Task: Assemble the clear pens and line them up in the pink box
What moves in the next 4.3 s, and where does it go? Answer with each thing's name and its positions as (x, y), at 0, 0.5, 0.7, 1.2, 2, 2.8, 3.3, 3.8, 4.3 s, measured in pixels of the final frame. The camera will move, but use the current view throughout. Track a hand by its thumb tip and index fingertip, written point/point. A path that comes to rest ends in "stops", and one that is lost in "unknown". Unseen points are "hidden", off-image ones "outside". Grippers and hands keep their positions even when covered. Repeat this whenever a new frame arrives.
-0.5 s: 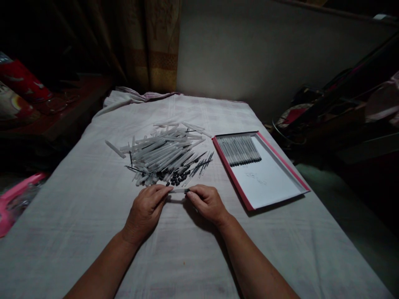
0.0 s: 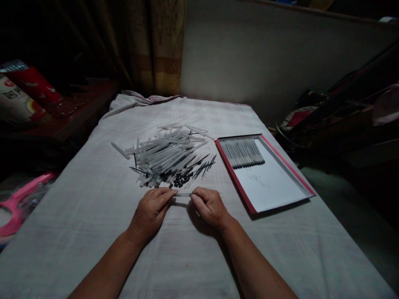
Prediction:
clear pen cap: hidden (146, 180) (148, 181) (153, 181) (166, 193) (167, 192) (165, 188) stops
left hand: (172, 199)/(178, 192) (147, 182)/(147, 177) (147, 181)/(145, 178) (148, 183)/(148, 180) (165, 195)/(168, 191) (168, 193)/(169, 191) (169, 189)/(169, 180) (166, 187)/(167, 177) (164, 186)/(167, 178)
right hand: (192, 196)/(193, 205) (192, 195)/(188, 194) (194, 194)/(190, 192) (195, 191)/(190, 188) (193, 198)/(187, 193) (189, 196)/(182, 197) (186, 195)/(183, 194) (186, 192)/(184, 192) (187, 192)/(185, 192)

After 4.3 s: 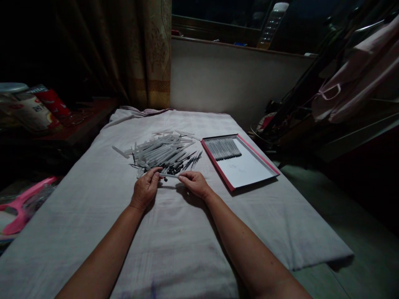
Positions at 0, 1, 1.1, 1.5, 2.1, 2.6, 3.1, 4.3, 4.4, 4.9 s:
clear pen: (170, 176) (243, 141) (241, 142) (239, 144) (239, 144) (233, 143) stops
clear pen: hidden hidden hidden hidden hidden hidden hidden (131, 158) (134, 157) (143, 169)
clear pen cap: (160, 174) (239, 138) (236, 140) (237, 140) (236, 140) hidden hidden hidden hidden hidden
left hand: (159, 173)/(162, 169) (156, 171)/(152, 163) (156, 171)/(152, 164) (156, 171)/(152, 165) (154, 171)/(151, 166) (138, 166)/(142, 166) (138, 165)/(142, 166) (133, 167)/(133, 165) (135, 168)/(136, 164) (147, 171)/(150, 165)
right hand: (178, 178)/(176, 180) (247, 145)/(246, 144) (247, 147)/(246, 146) (242, 149)/(240, 147) (242, 146)/(240, 145) (183, 151)/(179, 151) (164, 163)/(164, 163) (154, 173)/(157, 173) (153, 173)/(156, 174) (182, 150)/(181, 152)

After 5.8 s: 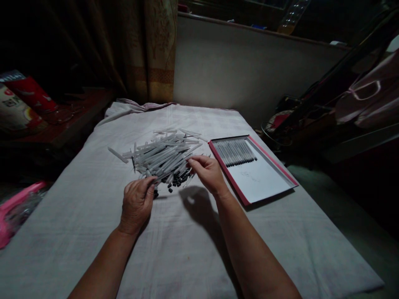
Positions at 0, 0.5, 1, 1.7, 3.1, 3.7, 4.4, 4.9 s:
clear pen: (154, 179) (156, 180) (173, 186) (175, 187) (176, 187) (176, 190) stops
small black pen end plug: hidden (170, 188) (189, 184) (188, 187) (190, 187) (189, 190) hidden hidden
left hand: (153, 185)/(156, 178) (153, 185)/(157, 179) (162, 191)/(167, 184) (165, 193)/(171, 187) stops
right hand: (188, 161)/(185, 163) (171, 191)/(170, 191) (189, 188)/(187, 185) (188, 188)/(183, 189) (189, 192)/(186, 188) (190, 190)/(190, 200) stops

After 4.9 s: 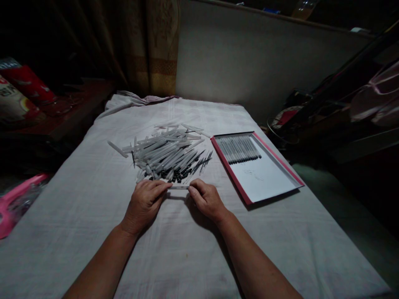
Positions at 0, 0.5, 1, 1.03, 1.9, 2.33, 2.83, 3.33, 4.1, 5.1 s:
clear pen: (176, 187) (176, 187) (175, 184) (175, 184) (174, 183) (176, 185) (178, 184) (180, 183) (261, 143) (259, 144)
clear pen cap: hidden hidden (139, 176) (140, 176) (152, 181) (160, 184) (164, 187) (165, 186) (255, 139) (254, 138)
left hand: (166, 191)/(172, 186) (164, 191)/(170, 184) (137, 177)/(133, 179) (140, 178)/(134, 181) (149, 183)/(150, 179) (158, 187)/(161, 183) (162, 190)/(165, 187) (163, 190)/(166, 186) (158, 183)/(159, 179) (151, 178)/(153, 175)
right hand: (189, 188)/(190, 194) (186, 192)/(184, 193) (192, 186)/(191, 193) (192, 186)/(191, 193) (193, 185)/(193, 192) (194, 183)/(196, 194) (198, 180)/(200, 192) (198, 179)/(199, 191) (263, 150)/(261, 146) (255, 148)/(252, 141)

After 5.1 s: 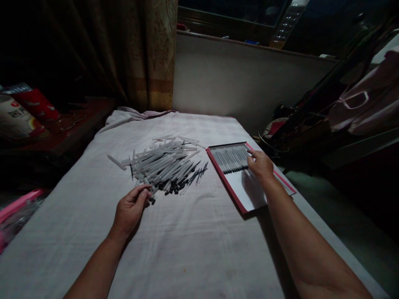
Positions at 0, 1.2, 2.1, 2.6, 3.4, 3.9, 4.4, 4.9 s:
clear pen: hidden (144, 189) (153, 192) (153, 193) (155, 191) (155, 190) (158, 194) (171, 197)
thin black ink refill: hidden hidden (186, 172) (186, 175) (169, 180) hidden hidden hidden
small black pen end plug: hidden hidden hidden hidden hidden hidden (193, 173) (187, 192)
left hand: (150, 190)/(151, 188) (147, 189)/(150, 186) (155, 196)/(157, 189) (155, 195)/(158, 190) (155, 196)/(158, 190) (154, 196)/(157, 189) (158, 198)/(161, 191) (165, 205)/(169, 196)
right hand: (248, 157)/(245, 152) (183, 178)/(178, 179) (184, 178)/(180, 177) (193, 171)/(191, 170) (181, 180)/(178, 174) (196, 170)/(197, 172) (193, 176)/(190, 173) (188, 196)/(186, 192)

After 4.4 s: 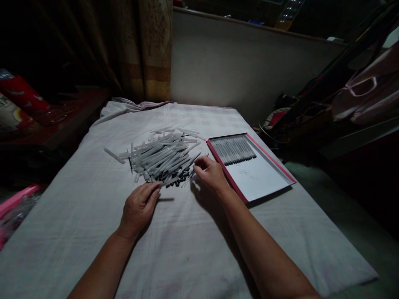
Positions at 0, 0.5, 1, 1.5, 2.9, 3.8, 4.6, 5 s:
clear pen: (158, 187) (172, 189) stops
small black pen end plug: (194, 165) (188, 185) (188, 186) (187, 191) (189, 190) (190, 189) (189, 190) hidden
left hand: (158, 191)/(162, 184) (166, 198)/(170, 189) (167, 197)/(170, 190) (167, 199)/(171, 192) (168, 199)/(171, 192) (168, 199)/(171, 192) (168, 199)/(171, 192) (152, 187)/(154, 183)
right hand: (194, 168)/(191, 166) (189, 189)/(187, 184) (190, 190)/(185, 186) (190, 190)/(186, 194) (191, 193)/(188, 191) (190, 193)/(187, 190) (189, 193)/(186, 188) (188, 194)/(184, 193)

